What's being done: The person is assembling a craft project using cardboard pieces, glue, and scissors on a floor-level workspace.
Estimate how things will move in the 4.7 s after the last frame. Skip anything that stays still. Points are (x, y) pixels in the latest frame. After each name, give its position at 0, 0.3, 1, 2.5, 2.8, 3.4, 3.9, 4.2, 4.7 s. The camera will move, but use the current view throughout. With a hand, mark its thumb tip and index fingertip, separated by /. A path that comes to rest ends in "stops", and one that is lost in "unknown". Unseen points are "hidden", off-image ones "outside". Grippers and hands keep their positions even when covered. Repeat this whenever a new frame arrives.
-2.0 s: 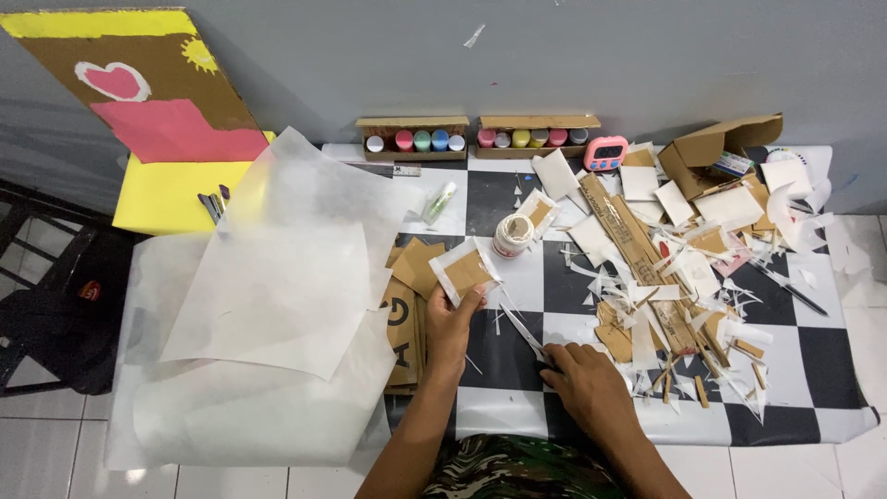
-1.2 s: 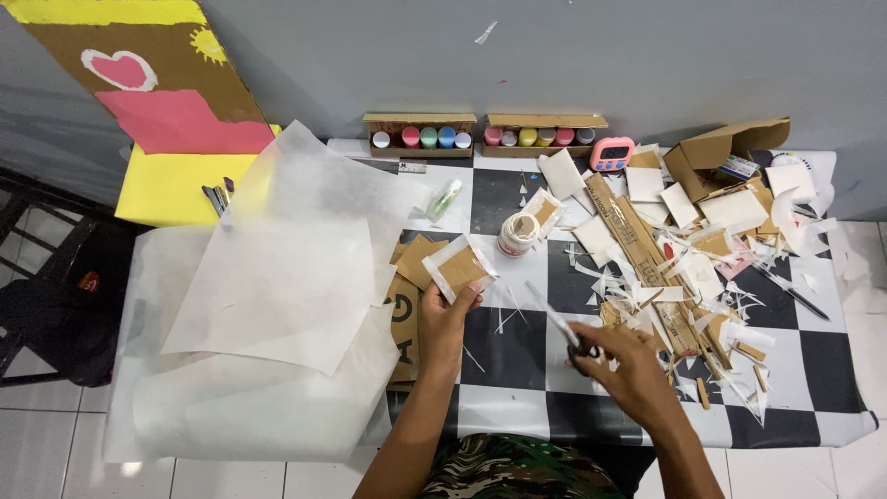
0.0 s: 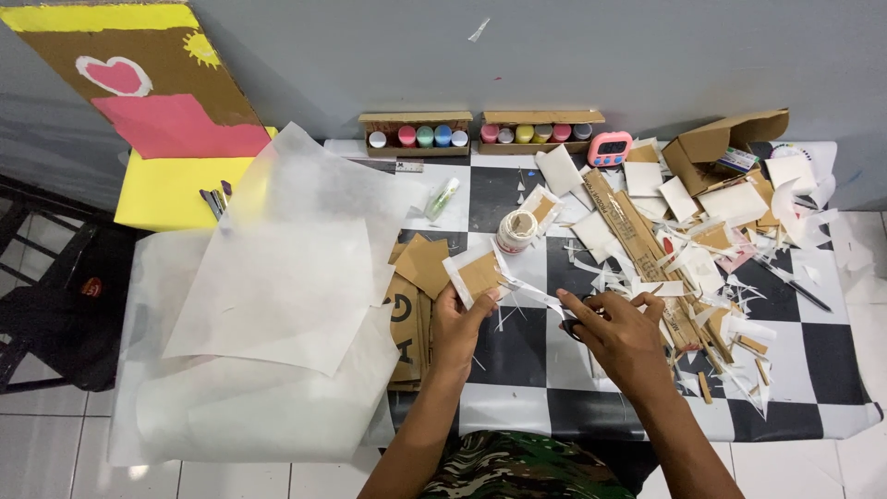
cardboard square with white paper border: (478, 274) (478, 274) (472, 273) (518, 290) (512, 313) stops
black-handled scissors: (552, 304) (553, 305) (543, 329) (557, 351) stops
left hand: (497, 293)/(481, 289) (496, 293)/(483, 289) (486, 292)/(485, 283) (493, 294)/(498, 306) (500, 301)/(499, 301) (494, 306)/(504, 305) (497, 314)/(499, 281) (487, 279)/(475, 254) (528, 258)/(510, 219)
right hand: (579, 325)/(560, 296) (579, 322)/(561, 295) (562, 356)/(555, 325) (536, 308)/(537, 321) (539, 314)/(541, 316) (535, 296)/(533, 298) (539, 293)/(537, 297) (534, 290)/(534, 291) (518, 228)/(523, 221)

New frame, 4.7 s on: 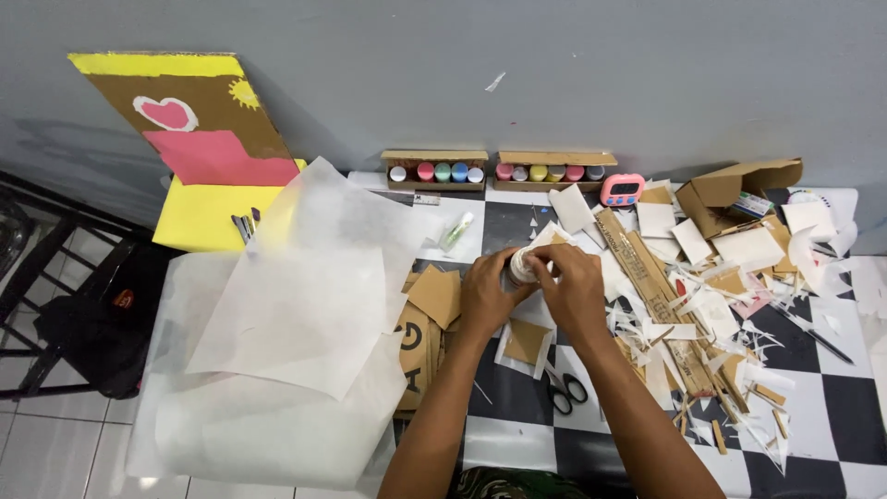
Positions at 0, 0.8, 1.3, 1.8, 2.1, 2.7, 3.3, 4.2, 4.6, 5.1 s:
cardboard square with white paper border: (525, 344) (525, 344) (525, 344) (521, 335) (525, 338) (526, 368) (527, 368) (506, 325) (510, 334) (516, 335)
flat glue applicator stick: (534, 263) (593, 288) (599, 299) (581, 325) (566, 337) (531, 326) (518, 346) (562, 319) (555, 328) (550, 325)
left hand: (536, 288)/(519, 250) (538, 296)/(518, 255) (528, 296)/(502, 254) (522, 349)/(488, 329) (514, 353)/(497, 329) (529, 360)/(514, 342) (519, 345)/(515, 329) (497, 325)/(499, 316) (499, 335)/(502, 328) (523, 343)/(516, 336)
right hand: (526, 260)/(530, 253) (643, 296)/(641, 287) (643, 313)/(648, 300) (619, 345)/(615, 339) (589, 355)/(581, 349) (560, 347)/(553, 344) (552, 356)/(545, 351) (592, 340)/(594, 338) (575, 351)/(573, 343) (566, 347)/(566, 339)

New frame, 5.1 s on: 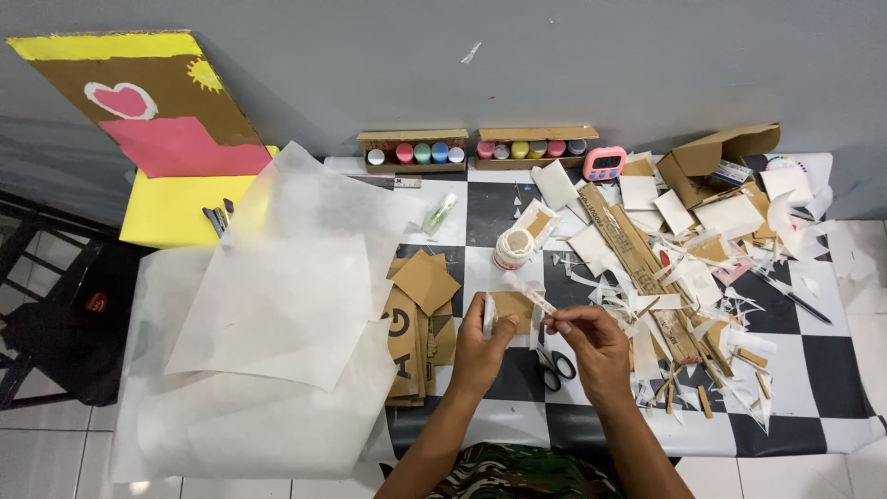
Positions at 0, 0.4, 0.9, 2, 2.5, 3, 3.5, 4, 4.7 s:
flat glue applicator stick: (543, 304) (543, 307) (534, 303) (539, 301) (537, 301) (540, 302) (548, 303) (549, 302) (562, 300)
left hand: (517, 322)/(509, 315) (510, 309)/(505, 305) (512, 316)/(507, 309) (512, 315)/(508, 308) (509, 318)/(507, 307) (510, 317)/(509, 308) (508, 319)/(507, 304) (510, 315)/(505, 305) (506, 313)/(497, 295)
right hand: (560, 324)/(559, 316) (583, 327)/(581, 317) (572, 321)/(570, 311) (582, 317)/(579, 310) (573, 321)/(575, 314) (577, 323)/(578, 315) (588, 323)/(588, 317) (589, 318)/(586, 313) (601, 315)/(595, 311)

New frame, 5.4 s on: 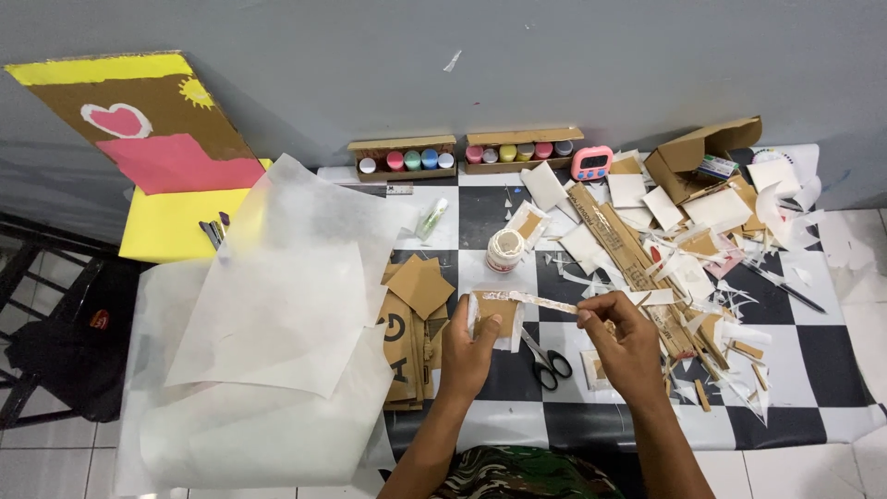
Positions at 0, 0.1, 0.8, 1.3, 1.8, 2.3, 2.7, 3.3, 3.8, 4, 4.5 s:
flat glue applicator stick: (546, 302) (552, 302) (544, 302) (548, 303) (543, 299) (514, 305) (521, 307) (530, 305) (542, 305) stops
left hand: (498, 319)/(495, 310) (497, 318)/(492, 305) (495, 315)/(492, 304) (498, 318)/(493, 307) (496, 321)/(491, 313) (493, 324)/(490, 322) (495, 325)/(494, 323) (495, 323)/(492, 319) (495, 321)/(492, 312) (495, 320)/(487, 301) (499, 316)/(483, 296)
right hand: (584, 315)/(580, 307) (590, 316)/(587, 308) (579, 319)/(576, 312) (581, 316)/(576, 318) (578, 318)/(576, 310) (548, 319)/(548, 310) (551, 322)/(554, 312) (560, 320)/(562, 309) (566, 321)/(571, 310) (572, 323)/(575, 312) (578, 318)/(573, 318)

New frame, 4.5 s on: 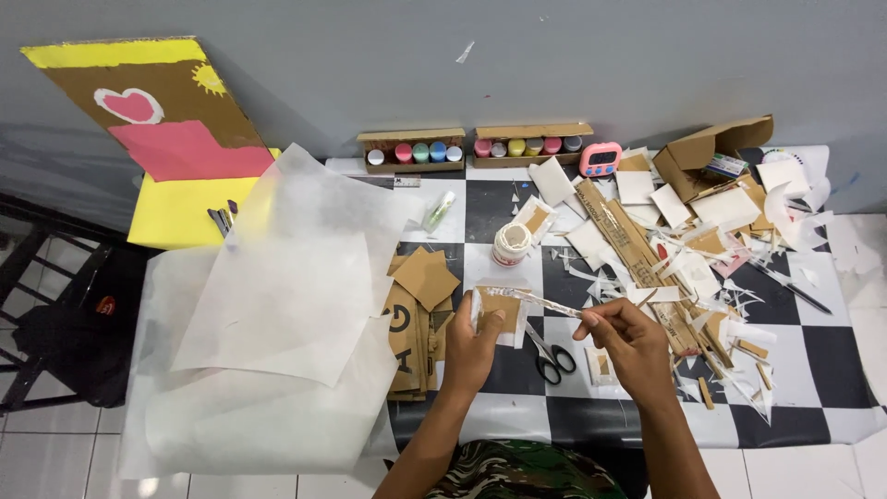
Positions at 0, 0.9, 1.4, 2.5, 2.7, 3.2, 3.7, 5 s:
cardboard square with white paper border: (499, 312) (509, 316) (509, 318) (496, 310) (495, 313) (496, 322) (521, 339) (519, 340)
flat glue applicator stick: (553, 305) (534, 300) (535, 304) (555, 256) (541, 243) (522, 240) hidden hidden
left hand: (506, 313)/(490, 292) (508, 317)/(507, 312) (509, 319)/(506, 316) (497, 310)/(497, 304) (494, 314)/(495, 302) (494, 320)/(496, 310) (512, 342)/(512, 337) (511, 318)/(510, 332)
right hand: (585, 316)/(580, 316) (567, 316)/(569, 307) (565, 318)/(566, 309) (588, 271)/(588, 267) (565, 250)/(562, 247) (535, 250)/(532, 239) (536, 311)/(530, 317) (537, 321)/(537, 326)

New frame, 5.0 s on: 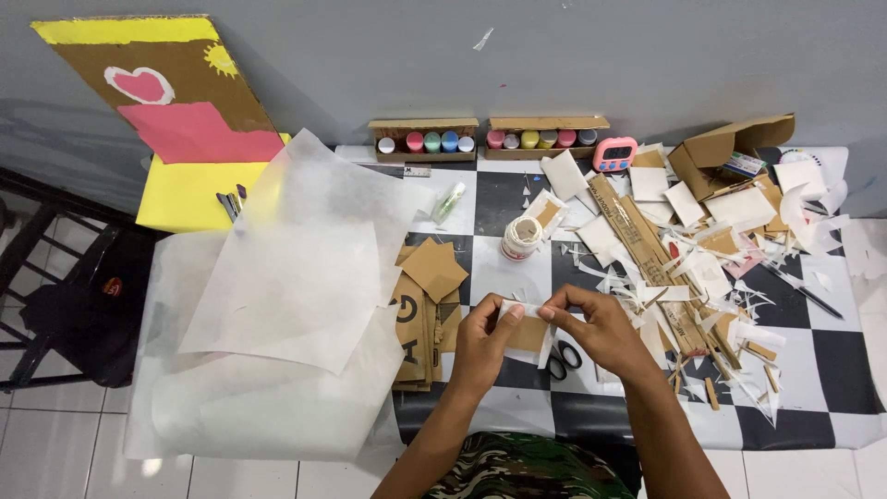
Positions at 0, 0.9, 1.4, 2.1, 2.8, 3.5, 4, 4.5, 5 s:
cardboard square with white paper border: (527, 331) (531, 333) (529, 334) (521, 328) (522, 334) (525, 331) (529, 331) (528, 336) (514, 308)
left hand: (520, 309)/(518, 323) (517, 312)/(525, 313) (511, 315)/(520, 313) (498, 312)/(502, 305) (504, 329)/(508, 325) (504, 333)/(505, 335) (513, 340)/(516, 331) (513, 328)/(518, 331) (489, 304)/(502, 304)
right hand: (545, 313)/(545, 318) (548, 312)/(551, 317) (532, 320)/(533, 321) (530, 315)/(533, 327) (527, 323)/(528, 326) (530, 327)/(528, 323) (533, 327)/(535, 310) (536, 318)/(533, 318) (546, 320)/(537, 308)

